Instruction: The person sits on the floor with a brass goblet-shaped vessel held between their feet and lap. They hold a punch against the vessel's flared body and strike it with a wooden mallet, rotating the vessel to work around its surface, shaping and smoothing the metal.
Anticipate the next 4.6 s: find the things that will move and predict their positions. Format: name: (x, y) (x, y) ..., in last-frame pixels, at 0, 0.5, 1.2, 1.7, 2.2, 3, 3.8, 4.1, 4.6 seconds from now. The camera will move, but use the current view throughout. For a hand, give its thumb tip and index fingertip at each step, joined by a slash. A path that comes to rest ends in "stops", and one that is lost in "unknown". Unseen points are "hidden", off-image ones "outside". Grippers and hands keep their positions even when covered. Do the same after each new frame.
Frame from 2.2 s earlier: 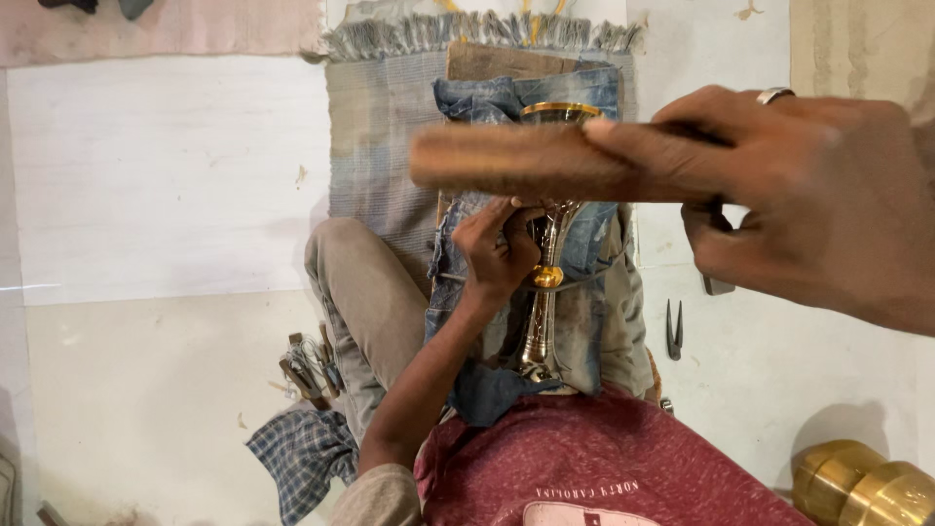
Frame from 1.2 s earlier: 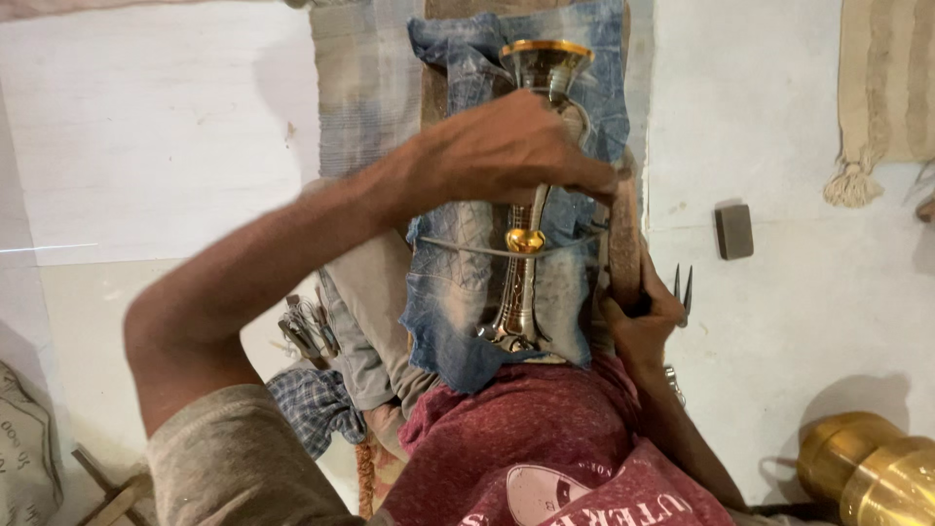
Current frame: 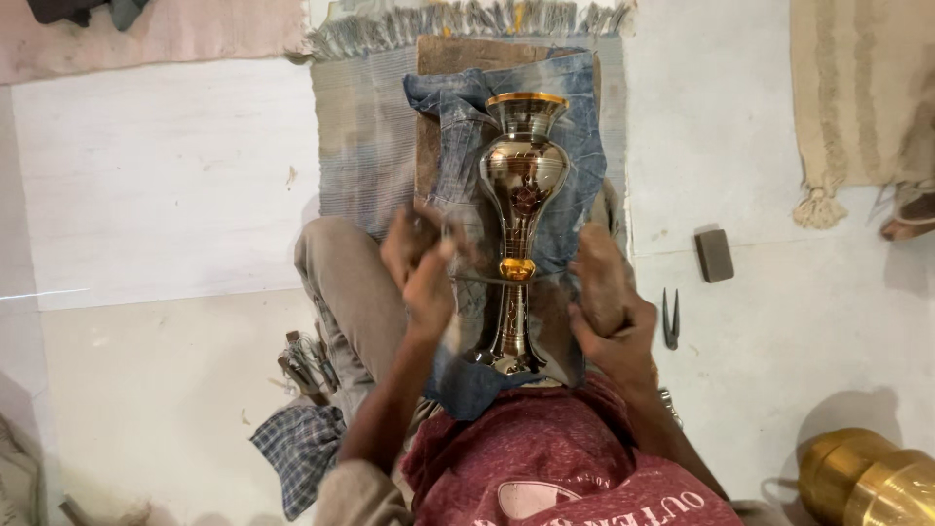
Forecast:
wooden mallet stick: (603, 281) (543, 211) (615, 209) (649, 254) (547, 252) (670, 308) (656, 419) (627, 367) (660, 374)
small metal punch: hidden hidden (439, 345) (498, 259) (493, 275) (551, 273) (551, 322) (557, 301) (581, 306)
shiny gold-rimmed metal vase: (519, 237) (515, 240) (519, 314) stops
left hand: (453, 240)/(450, 232) (527, 354)/(496, 312) (454, 338)/(465, 315) (501, 269)/(497, 245) (487, 278)/(486, 258) (515, 283)/(553, 261) (517, 295)/(560, 312) (540, 279)/(575, 298) (552, 271)/(592, 288)
right hand: (574, 309)/(598, 253) (533, 242)/(558, 173) (575, 247)/(585, 230) (593, 295)/(600, 304) (636, 295)/(579, 240) (681, 362)/(687, 305) (640, 394)/(659, 388) (625, 388)/(647, 378) (623, 382)/(643, 369)

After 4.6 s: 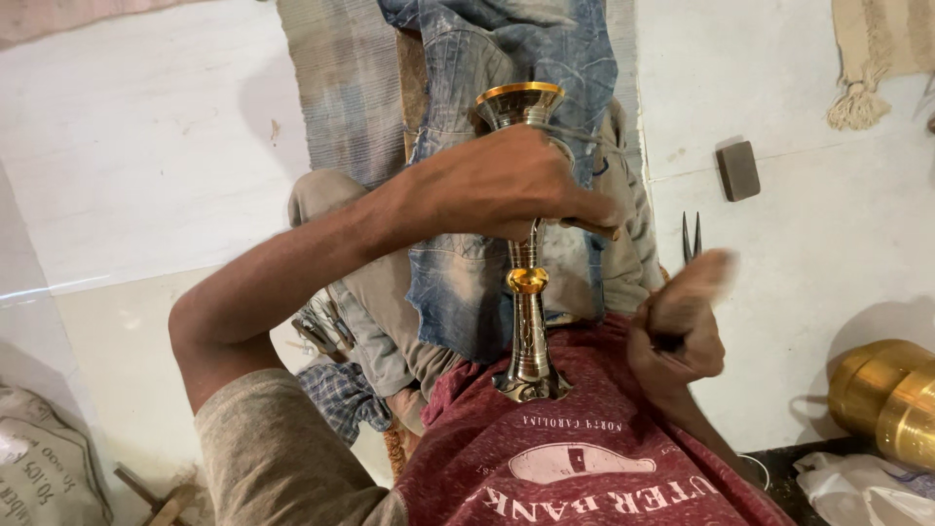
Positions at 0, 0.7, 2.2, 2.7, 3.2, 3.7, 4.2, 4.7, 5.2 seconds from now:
wooden mallet stick: (687, 297) (675, 204) (759, 144) (671, 245) (658, 242) (660, 246) (737, 202) (710, 184) (648, 168)
small metal punch: (596, 228) (552, 184) (578, 179) (598, 201) (629, 200) (626, 206) (588, 192) (556, 183) (549, 195)
left hand: (561, 191)/(607, 205) (513, 206)/(541, 171) (525, 222)/(570, 161) (566, 195)/(593, 200) (584, 173)/(640, 182) (583, 176)/(635, 191) (534, 207)/(590, 176) (533, 210)/(559, 176) (535, 190)/(539, 168)
right hand: (646, 310)/(668, 293) (706, 275)/(721, 199) (775, 225)/(781, 143) (697, 285)/(712, 255) (649, 295)/(684, 241) (677, 283)/(701, 259) (731, 258)/(749, 203) (781, 225)/(762, 147) (680, 228)/(692, 157)

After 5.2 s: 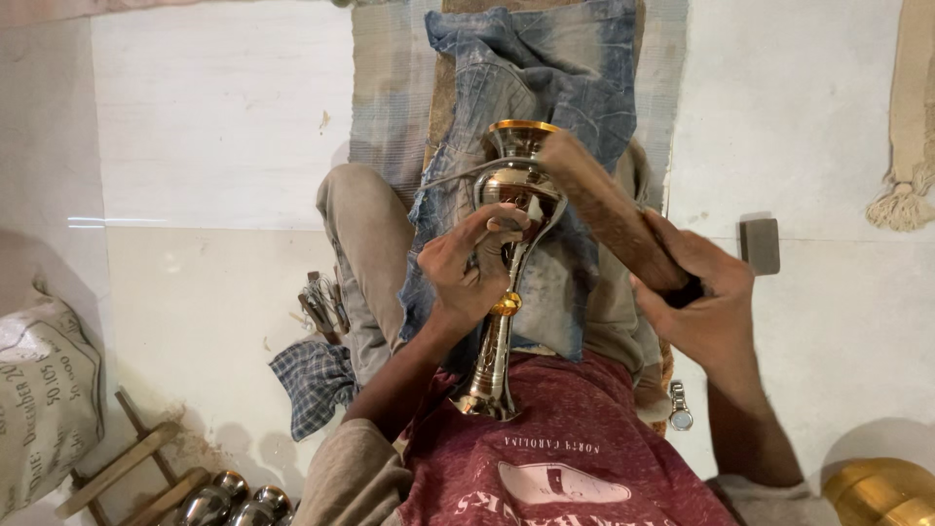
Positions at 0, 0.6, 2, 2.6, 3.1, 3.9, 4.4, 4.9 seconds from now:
wooden mallet stick: (618, 219) (598, 223) (693, 304) (637, 279) (700, 304) (687, 252) (647, 236) (660, 258)
small metal punch: (511, 224) hidden (591, 233) (607, 233) (610, 241) hidden hidden hidden
left hand: (501, 217)/(505, 198) (501, 250)/(512, 234) (548, 234)/(587, 227) (561, 213)/(623, 212) (566, 214)/(623, 226) (511, 240)/(546, 208) (509, 227)/(513, 205) (523, 247)/(529, 217)
right hand: (639, 281)/(657, 218) (691, 256)/(651, 205) (671, 335)/(687, 307) (628, 337)/(659, 284) (647, 330)/(661, 317) (714, 293)/(711, 229) (703, 288)/(703, 224) (734, 262)/(708, 243)

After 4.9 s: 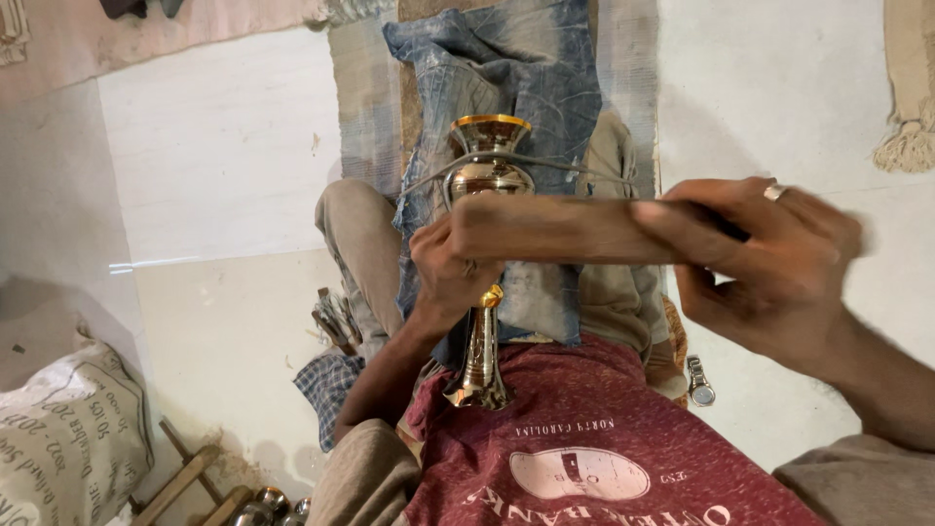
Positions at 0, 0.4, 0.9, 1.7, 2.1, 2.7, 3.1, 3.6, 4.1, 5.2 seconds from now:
wooden mallet stick: (606, 231) (640, 225) (645, 241) (615, 260) (630, 258) (635, 199) (615, 187) (593, 177) (583, 191) (650, 201)
small metal punch: hidden hidden (543, 210) (567, 210) (567, 207) (517, 188) (502, 191) (484, 195) hidden (530, 182)
left hand: (491, 239)/(490, 209) (492, 237)/(511, 198) (508, 239)/(549, 203) (522, 180)/(584, 193) (529, 186)/(577, 192) (490, 216)/(524, 167) (486, 233)/(499, 184) (473, 195)/(467, 174) (485, 220)/(485, 211) (501, 212)/(522, 177)
right hand: (681, 226)/(645, 210) (697, 252)/(687, 202) (686, 282)/(707, 224) (602, 310)/(633, 259) (639, 290)/(659, 265) (672, 244)/(661, 176) (683, 228)/(644, 166) (655, 218)/(605, 152) (655, 209)/(594, 166) (695, 235)/(677, 183)

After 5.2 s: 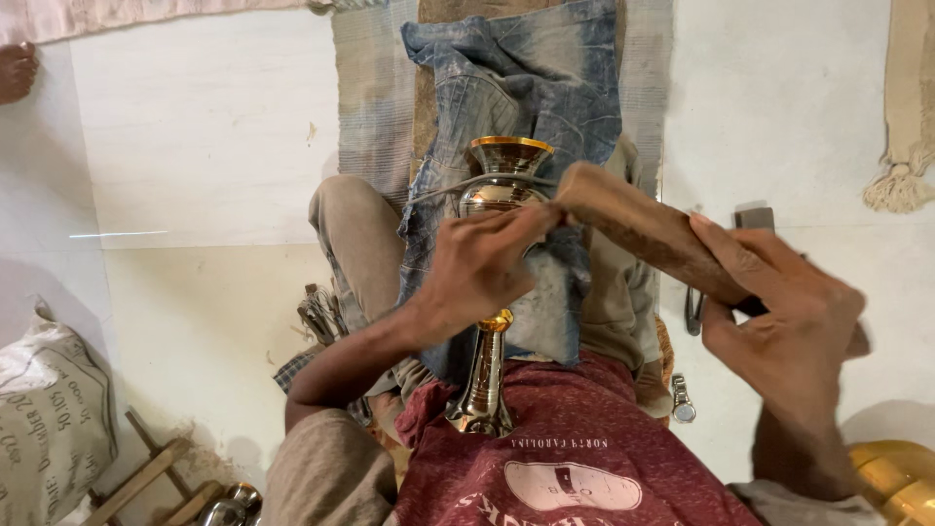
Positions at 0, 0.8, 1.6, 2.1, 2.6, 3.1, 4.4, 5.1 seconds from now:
wooden mallet stick: (675, 245) (612, 290) (663, 207) (612, 166) (588, 203) (601, 203) (622, 232) (666, 162)
small metal punch: (555, 216) (580, 229) (561, 195) (499, 202) hidden hidden (526, 211) (512, 206)
left hand: (521, 242)/(549, 211) (541, 208)/(598, 221) (516, 213)/(562, 188) (489, 237)/(490, 194) (492, 255)/(490, 225) (493, 241)/(498, 200) (476, 232)/(522, 187) (480, 248)/(498, 201)
right hand: (716, 284)/(707, 234) (603, 330)/(629, 271) (680, 283)/(693, 205) (705, 228)/(632, 149) (685, 248)/(587, 175) (704, 252)/(630, 182) (620, 289)/(639, 221) (689, 235)/(664, 195)

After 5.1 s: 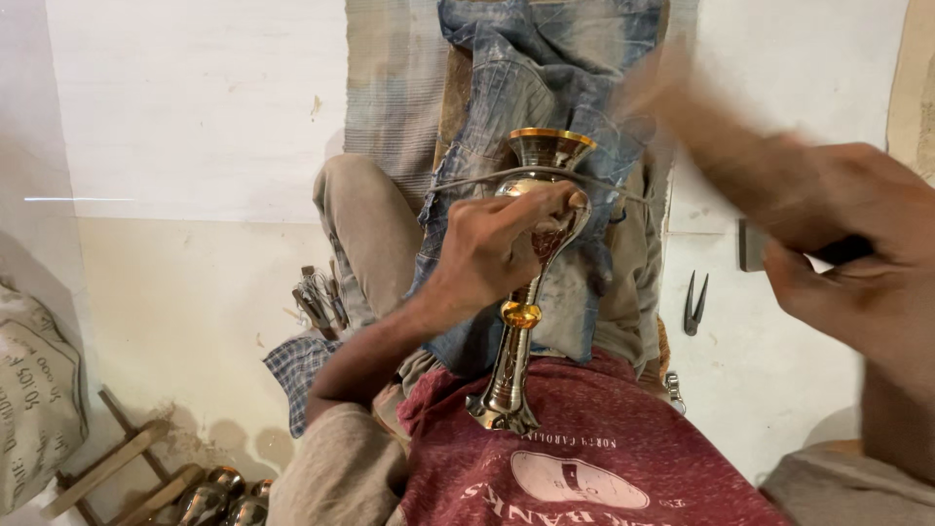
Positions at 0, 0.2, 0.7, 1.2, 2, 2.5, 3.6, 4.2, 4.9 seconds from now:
wooden mallet stick: (745, 168) (662, 194) (657, 186) (648, 276) (512, 465) (604, 352) (770, 257) (710, 116) (736, 195)
small metal punch: (570, 202) (548, 204) (498, 210) (533, 162) (553, 148) (591, 177) (598, 204) (545, 175) (592, 191)
left hand: (528, 243)/(559, 195) (516, 244)/(542, 197) (478, 214)/(483, 202) (520, 181)/(545, 154) (543, 191)/(559, 133) (555, 179)/(602, 150) (556, 200)/(614, 182) (517, 193)/(547, 148) (548, 205)/(601, 173)
right hand: (759, 244)/(744, 202) (763, 255)/(693, 176) (725, 212)/(697, 161) (609, 309)/(630, 273) (542, 466)/(528, 424) (564, 376)/(567, 357) (700, 298)/(716, 274) (755, 213)/(712, 107) (694, 259)/(713, 206)

